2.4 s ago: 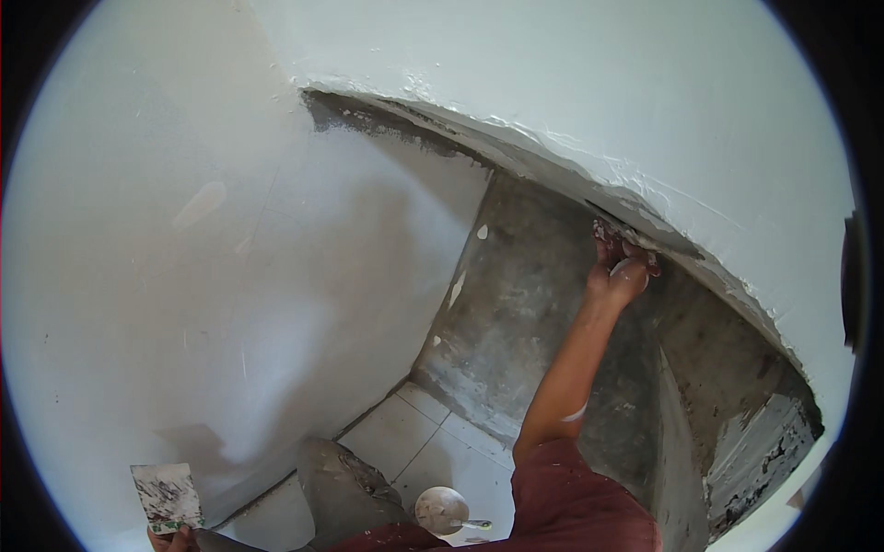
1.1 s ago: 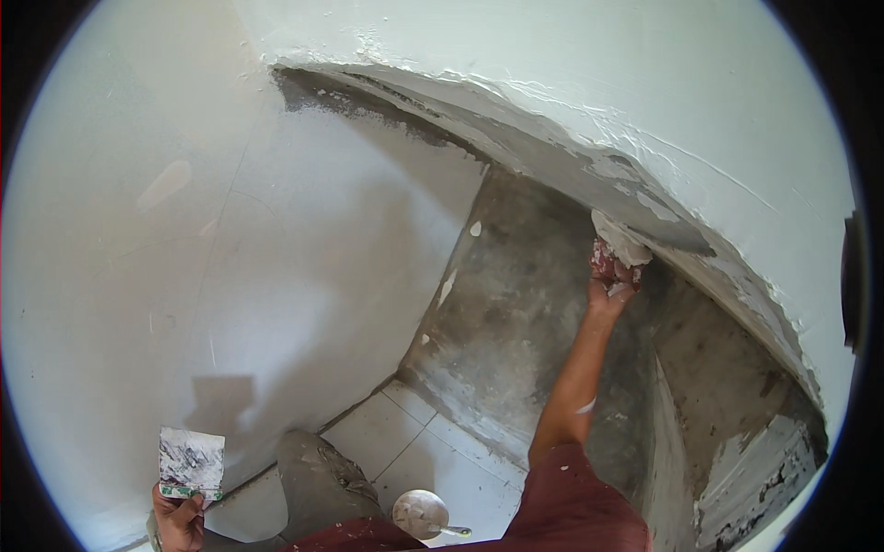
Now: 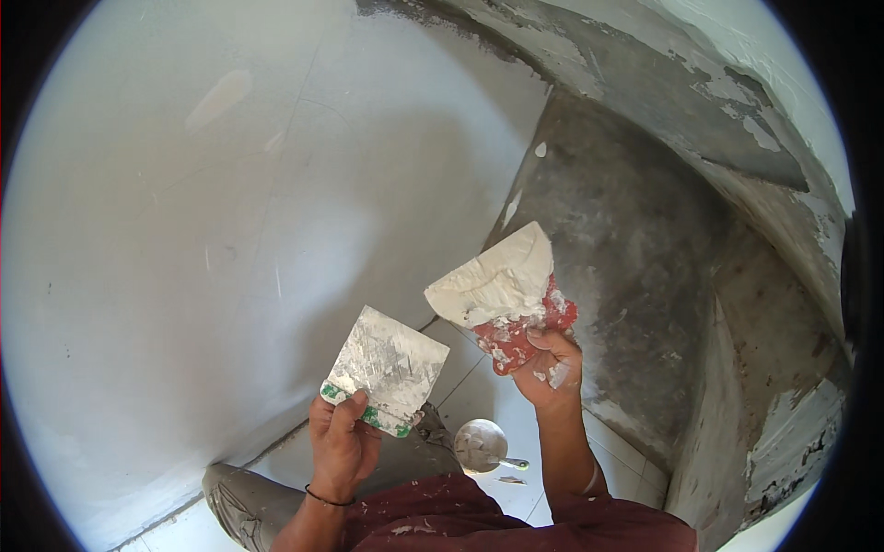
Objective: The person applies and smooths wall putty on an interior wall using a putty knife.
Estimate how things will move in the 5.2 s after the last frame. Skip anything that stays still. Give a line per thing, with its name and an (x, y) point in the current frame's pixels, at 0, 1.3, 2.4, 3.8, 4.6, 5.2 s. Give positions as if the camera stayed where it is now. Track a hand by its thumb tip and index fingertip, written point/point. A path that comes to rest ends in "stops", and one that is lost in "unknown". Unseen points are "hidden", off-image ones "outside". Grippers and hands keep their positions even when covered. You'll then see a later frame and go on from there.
wide red putty scraper: (506, 297) (475, 264) (485, 354) (486, 318) (471, 345) (448, 275)
square metal scraper with green grip: (385, 370) (430, 341) (417, 312) (341, 298) (396, 332) (384, 351)
left hand: (361, 393)/(367, 361) (410, 356)/(418, 319) (383, 330)/(394, 292) (320, 334)/(343, 304) (376, 361)/(380, 332) (374, 371)/(376, 349)
right hand: (537, 334)/(524, 291) (468, 348)/(461, 302) (459, 362)/(440, 339) (537, 337)/(504, 286) (462, 369)/(441, 344) (466, 341)/(461, 291)

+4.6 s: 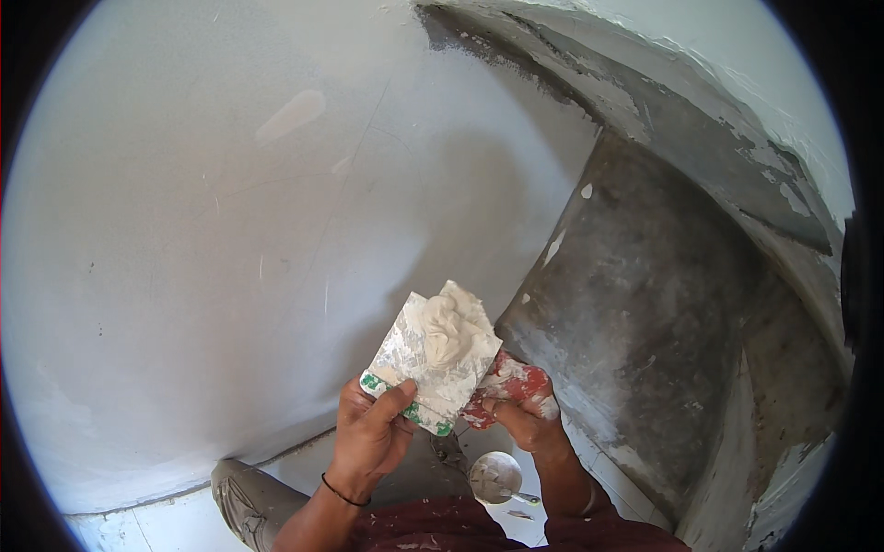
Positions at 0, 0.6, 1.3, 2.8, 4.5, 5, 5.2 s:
wide red putty scraper: (500, 379) (486, 312) (376, 353) (710, 229) (778, 295) (516, 399) (508, 391)
square metal scraper with green grip: (431, 360) (417, 376) (448, 362) (340, 380) (342, 407) (469, 386) (463, 390)
left hand: (408, 385)/(416, 359) (404, 394)/(409, 373) (427, 387)/(432, 356) (331, 396)/(338, 371) (336, 426)/(331, 402) (481, 400)/(501, 391) (497, 406)/(504, 395)
right hand: (488, 402)/(471, 375) (495, 376)/(496, 329) (449, 413)/(444, 371) (712, 243)/(722, 230) (782, 318)/(780, 278) (537, 421)/(540, 409) (531, 422)/(523, 417)

